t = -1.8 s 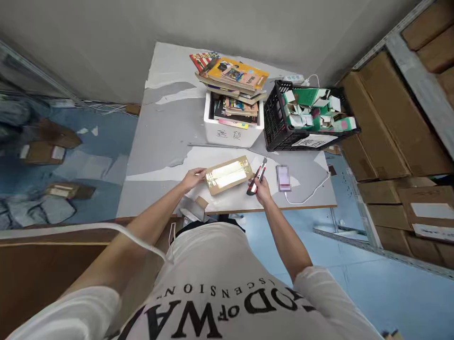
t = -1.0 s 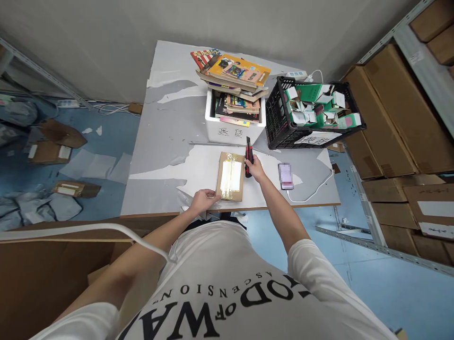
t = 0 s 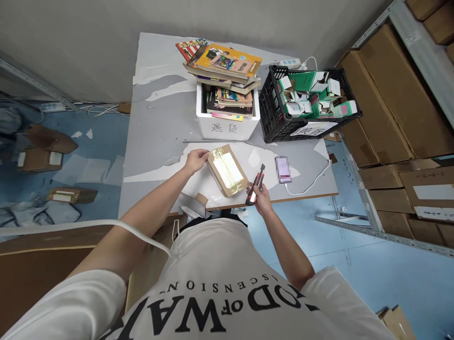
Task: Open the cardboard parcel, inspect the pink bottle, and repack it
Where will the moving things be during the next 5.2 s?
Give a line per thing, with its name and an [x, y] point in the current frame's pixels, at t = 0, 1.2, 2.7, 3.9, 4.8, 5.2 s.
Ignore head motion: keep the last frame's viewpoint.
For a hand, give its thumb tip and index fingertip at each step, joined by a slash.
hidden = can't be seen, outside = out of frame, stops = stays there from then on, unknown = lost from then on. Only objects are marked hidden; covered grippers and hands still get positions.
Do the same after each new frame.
brown cardboard parcel box: [228, 170] [227, 169] [228, 173] [220, 174] stops
red and black utility knife: [255, 184] [257, 180] [267, 184] [248, 188] stops
left hand: [211, 154]/[211, 154] [224, 186]/[221, 157] [224, 181]/[221, 162] [219, 190]/[225, 182] [202, 187]/[202, 163] [202, 185]/[201, 164]
right hand: [254, 185]/[255, 183] [253, 183]/[255, 170] [267, 191]/[269, 181] [228, 166]/[224, 161] [226, 185]/[224, 171] [228, 185]/[225, 183]

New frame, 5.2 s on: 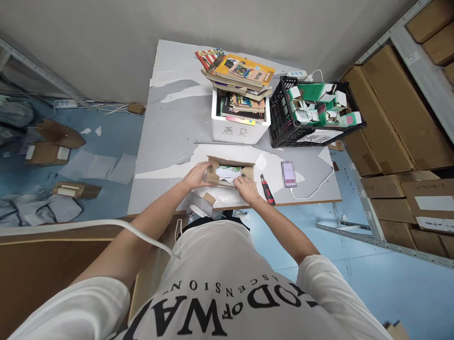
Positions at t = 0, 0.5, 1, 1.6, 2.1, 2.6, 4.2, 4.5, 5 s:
crumpled white paper with green print: [228, 173] [228, 173] [228, 173] [228, 173] [235, 173] [233, 173] [169, 174] [174, 178] [171, 180]
green and white product box: [238, 172] [238, 172] [238, 172] [238, 172] [238, 172] [238, 172] [238, 172] [223, 174] [232, 173]
left hand: [212, 184]/[213, 164] [209, 180]/[218, 167] [226, 180]/[219, 176] [223, 191]/[214, 170] [226, 175]/[228, 170] [223, 174]/[227, 170] [170, 178]/[167, 178] [168, 174]/[163, 175] [217, 193]/[220, 186]
right hand: [238, 185]/[235, 183] [244, 187]/[238, 184] [248, 177]/[251, 172] [247, 182]/[247, 179] [229, 184]/[238, 184] unknown

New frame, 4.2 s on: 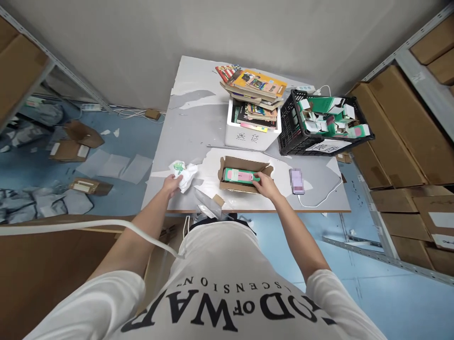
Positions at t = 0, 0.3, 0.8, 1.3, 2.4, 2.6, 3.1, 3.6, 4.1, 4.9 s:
brown cardboard parcel box: [244, 175] [244, 175] [244, 176] [244, 180] [244, 172] [245, 170] [246, 169] [246, 169] [245, 166] [242, 149]
green and white product box: [240, 176] [237, 176] [244, 176] [245, 177] [240, 168] [241, 167] [247, 161] [250, 156] [254, 159] [256, 183]
small white paper slip: hidden hidden hidden hidden hidden hidden [236, 176] [198, 161] [188, 157] [188, 157]
left hand: [184, 178]/[181, 178] [182, 174]/[178, 175] [228, 195]/[231, 188] [227, 191]/[230, 187] [234, 175]/[233, 174] [232, 176]/[234, 176] [228, 173]/[233, 169] [198, 160]/[201, 155] [230, 185]/[235, 175] [233, 169]/[238, 154]
right hand: [254, 182]/[252, 177] [246, 182]/[242, 177] [227, 179]/[223, 177] [230, 182]/[226, 175] [242, 177]/[244, 168] [238, 176]/[244, 165] [244, 168]/[252, 160] [254, 159]/[265, 151] [256, 163]/[268, 156] [257, 192]/[267, 182]

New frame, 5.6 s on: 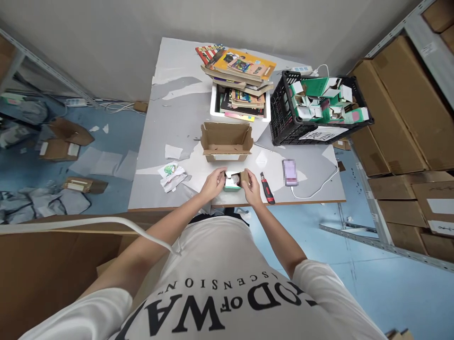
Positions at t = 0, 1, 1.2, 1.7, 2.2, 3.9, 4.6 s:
pink bottle: hidden hidden hidden [236, 179] [257, 148] [241, 163] [243, 161]
left hand: [224, 177]/[228, 169] [233, 193]/[227, 167] [232, 192]/[227, 169] [231, 191]/[227, 169] [231, 190]/[216, 154] [219, 181]/[238, 183] [219, 179]/[243, 189]
right hand: [242, 182]/[246, 169] [235, 182]/[223, 168] [235, 182]/[220, 171] [247, 186]/[236, 170] [272, 144]/[266, 119] [263, 137]/[263, 128] unknown

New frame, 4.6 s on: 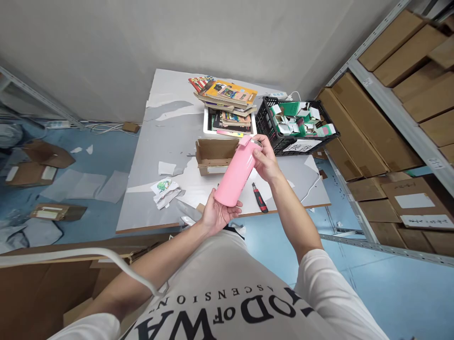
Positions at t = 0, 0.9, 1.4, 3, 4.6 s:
pink bottle: [237, 171] [255, 161] [244, 178] [226, 196] hidden
left hand: [216, 188]/[238, 196] [223, 185]/[228, 182] [228, 194]/[224, 182] [219, 203]/[224, 192] unknown

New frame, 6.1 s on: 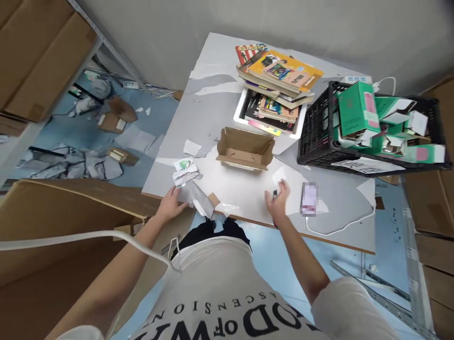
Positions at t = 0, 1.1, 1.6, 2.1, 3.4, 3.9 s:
brown cardboard parcel box: [245, 150] [234, 186] [233, 193] [240, 184] [229, 190] [230, 189]
red and black utility knife: [275, 195] [275, 195] [275, 195] hidden [226, 183] [277, 195]
left hand: [188, 204]/[181, 189] [206, 197]/[212, 189] [216, 193]/[212, 182] [225, 179]/[218, 175] [221, 201]/[229, 194] [221, 200]/[230, 192]
right hand: [269, 194]/[280, 182] [260, 209]/[261, 203] [261, 204]/[261, 208] [265, 186]/[265, 188] [239, 188]/[223, 183] [290, 202]/[271, 193]

